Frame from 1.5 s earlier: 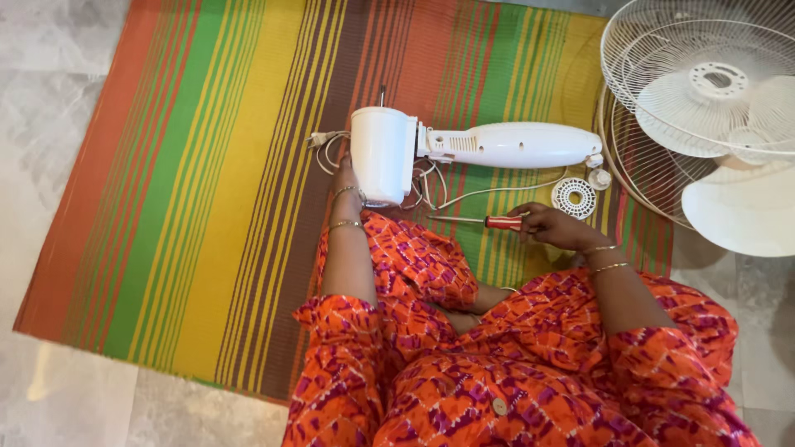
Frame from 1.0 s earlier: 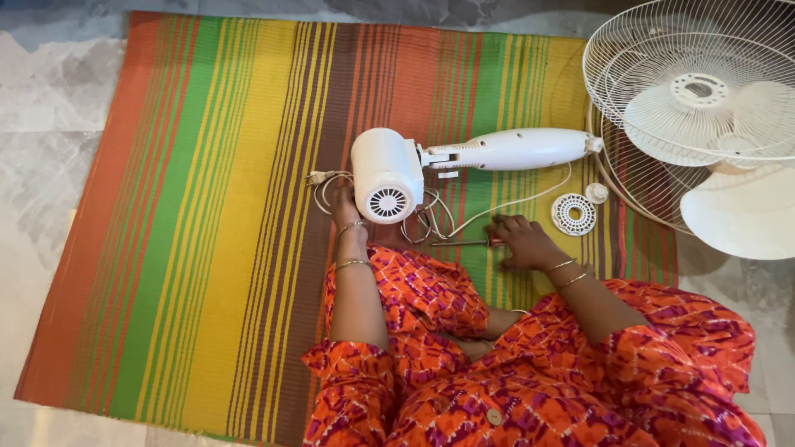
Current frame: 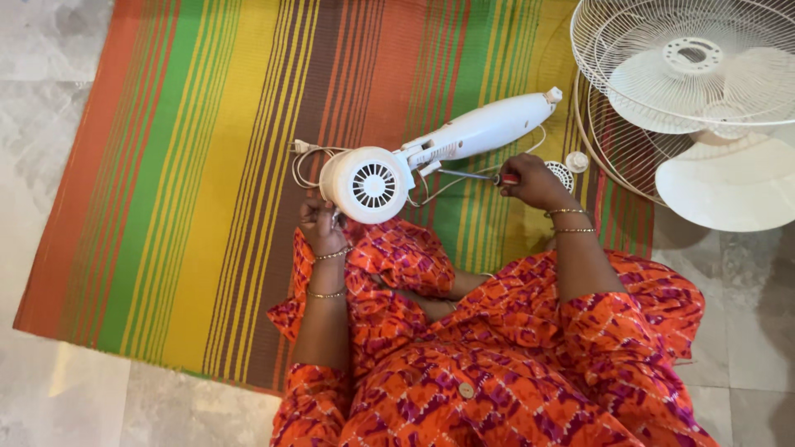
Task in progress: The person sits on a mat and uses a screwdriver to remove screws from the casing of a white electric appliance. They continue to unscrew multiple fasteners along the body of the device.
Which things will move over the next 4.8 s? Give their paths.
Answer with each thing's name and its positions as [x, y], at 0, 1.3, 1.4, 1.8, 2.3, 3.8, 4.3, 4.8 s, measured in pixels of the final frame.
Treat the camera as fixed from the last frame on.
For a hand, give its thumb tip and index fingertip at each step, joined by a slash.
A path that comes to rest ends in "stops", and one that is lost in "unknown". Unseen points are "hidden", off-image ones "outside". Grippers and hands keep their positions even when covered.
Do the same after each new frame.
white fan body with motor: [447, 142] [461, 144] [458, 145] [463, 168] [463, 171] [464, 175] stops
red and white handled screwdriver: [499, 179] [531, 141] [524, 141] [517, 143] [532, 147] [492, 179] [489, 171] [484, 178]
left hand: [328, 202]/[324, 206] [455, 154]/[430, 110] [446, 162]/[423, 133] [448, 183]/[441, 160] [445, 187]/[443, 163] [442, 193]/[439, 167] stops
right hand: [502, 195]/[507, 177] [521, 153]/[532, 139] [518, 155]/[531, 137] [511, 158]/[532, 143] [522, 206]/[529, 148] [494, 201]/[510, 179] [480, 189]/[528, 173] [499, 211]/[484, 212]

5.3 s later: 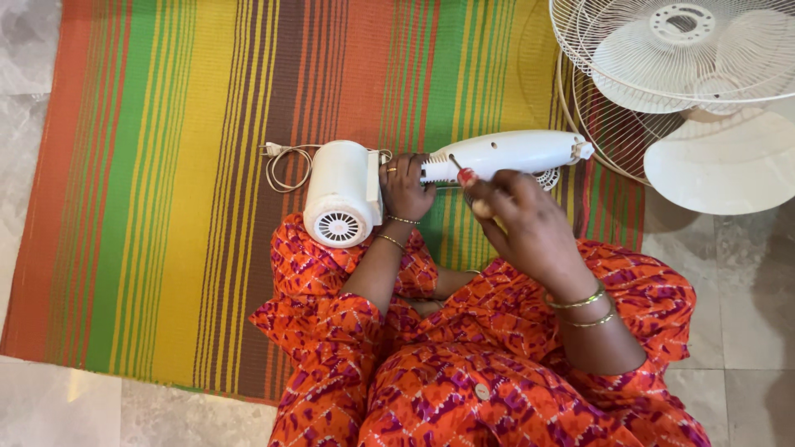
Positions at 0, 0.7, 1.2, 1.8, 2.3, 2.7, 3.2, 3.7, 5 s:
right hand: [471, 216]/[472, 189] [477, 231]/[481, 205] [472, 231]/[490, 183] [473, 206]/[500, 180] [474, 216]/[475, 201] [459, 218]/[472, 189] [473, 227]/[456, 212] [468, 209]/[461, 211] [455, 194]/[454, 202]

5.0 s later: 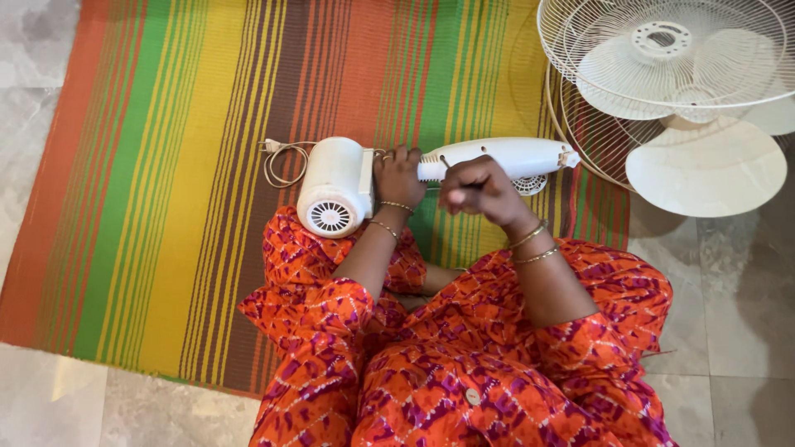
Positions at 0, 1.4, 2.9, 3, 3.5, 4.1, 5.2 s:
white fan body with motor: [442, 161] [447, 166] [448, 165] [448, 166] [449, 165] [476, 188] [476, 188]
red and white handled screwdriver: [450, 170] [464, 175] [466, 174] [467, 175] [510, 158] [573, 115] [575, 132]
small dark screw: hidden hidden hidden hidden hidden [473, 73] [516, 153]
left hand: [422, 177]/[417, 154] [434, 197]/[424, 162] [434, 195]/[425, 162] [434, 196]/[425, 163] [435, 195]/[426, 163] [474, 153]/[456, 113] [523, 175]/[514, 161]
right hand: [446, 193]/[445, 201] [456, 194]/[495, 171] [455, 216]/[487, 158] [459, 202]/[487, 159] [539, 174]/[582, 149] [650, 127]/[642, 120] [642, 134]/[618, 119]

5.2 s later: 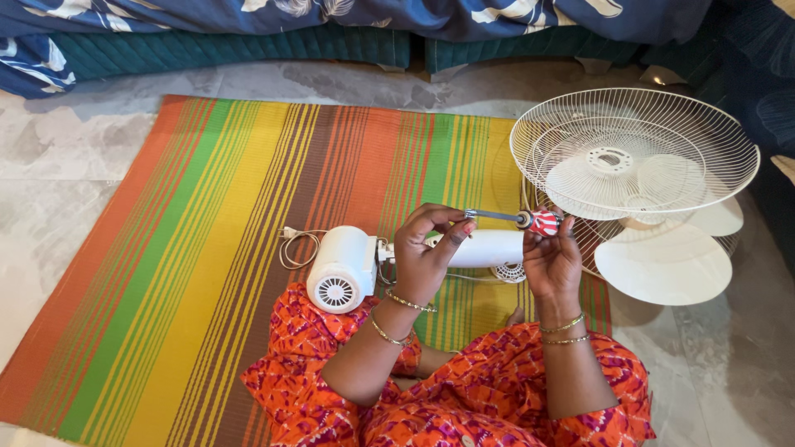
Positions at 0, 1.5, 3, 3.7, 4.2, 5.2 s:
red and white handled screwdriver: [527, 220] [522, 218] [519, 219] [492, 215] [480, 220] [474, 221]
small dark screw: [467, 214] [449, 224] [444, 218] hidden hidden hidden
left hand: [473, 228]/[467, 220] [456, 232]/[452, 223] [450, 230]/[443, 210] [352, 136]/[350, 141] [344, 199]/[345, 208] [294, 184]/[296, 189]
right hand: [574, 220]/[556, 211] [572, 213]/[552, 202] [569, 215]/[551, 204] [543, 222]/[549, 223] [523, 225]/[530, 226] [515, 222]/[523, 221]

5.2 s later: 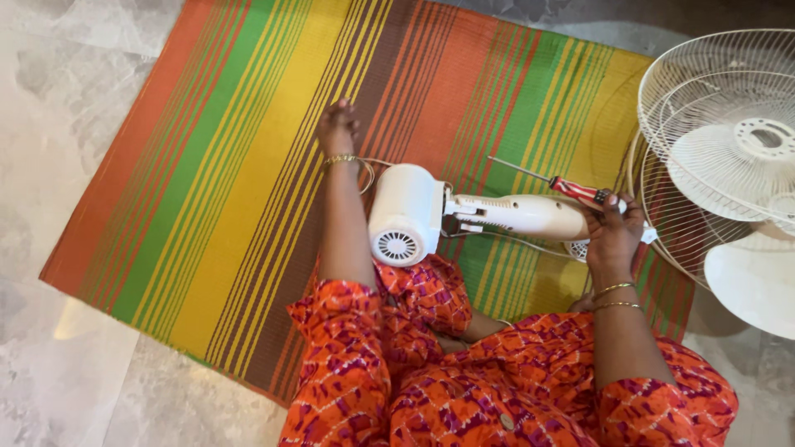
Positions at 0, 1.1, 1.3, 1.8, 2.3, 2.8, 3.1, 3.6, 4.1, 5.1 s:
red and white handled screwdriver: [558, 184] [555, 186] [562, 172] [555, 265] [528, 251] [519, 237] [521, 240] [518, 240] [521, 237] [517, 243]
left hand: [348, 103]/[349, 109] [299, 164]/[292, 156] [360, 160]/[354, 147] [489, 238]/[496, 234] [489, 237]/[502, 230] stops
right hand: [614, 196]/[621, 195] [609, 197]/[622, 191] [624, 199]/[648, 197] [578, 296]/[608, 295] [531, 281]/[552, 273] [520, 260]/[547, 247] [516, 254]/[548, 246] [512, 257]/[538, 247] [518, 248]/[552, 243] [513, 261]/[540, 252]

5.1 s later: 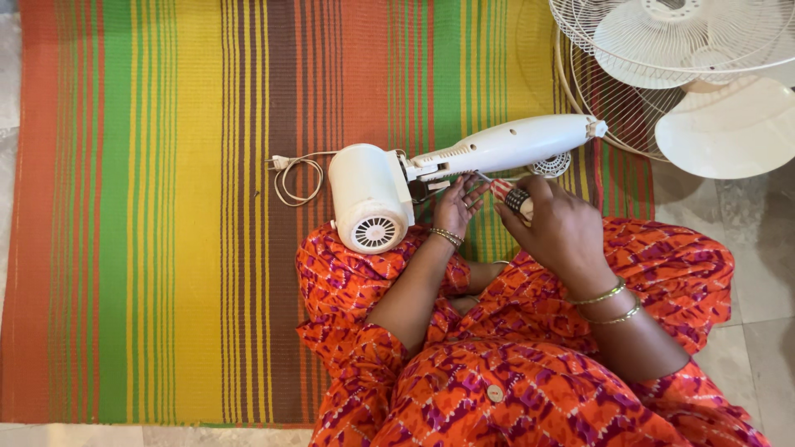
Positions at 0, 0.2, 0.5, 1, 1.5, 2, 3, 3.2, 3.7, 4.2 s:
red and white handled screwdriver: [499, 187] [499, 187] [501, 185] [510, 181] [496, 195] [542, 167] [501, 179] [495, 185] [501, 182] [508, 184]
left hand: [459, 178]/[472, 173] [458, 177]/[472, 173] [456, 177]/[472, 173] [456, 180]/[470, 175] [440, 183]/[460, 175] [446, 183]/[462, 176] stops
right hand: [501, 207]/[525, 188] [498, 208]/[528, 191] [503, 203]/[531, 189] [507, 190]/[547, 181] [512, 209]/[501, 192] [544, 176]/[560, 158] [506, 198]/[515, 170] [498, 208]/[508, 178] [497, 196]/[518, 179] [500, 199]/[539, 182]

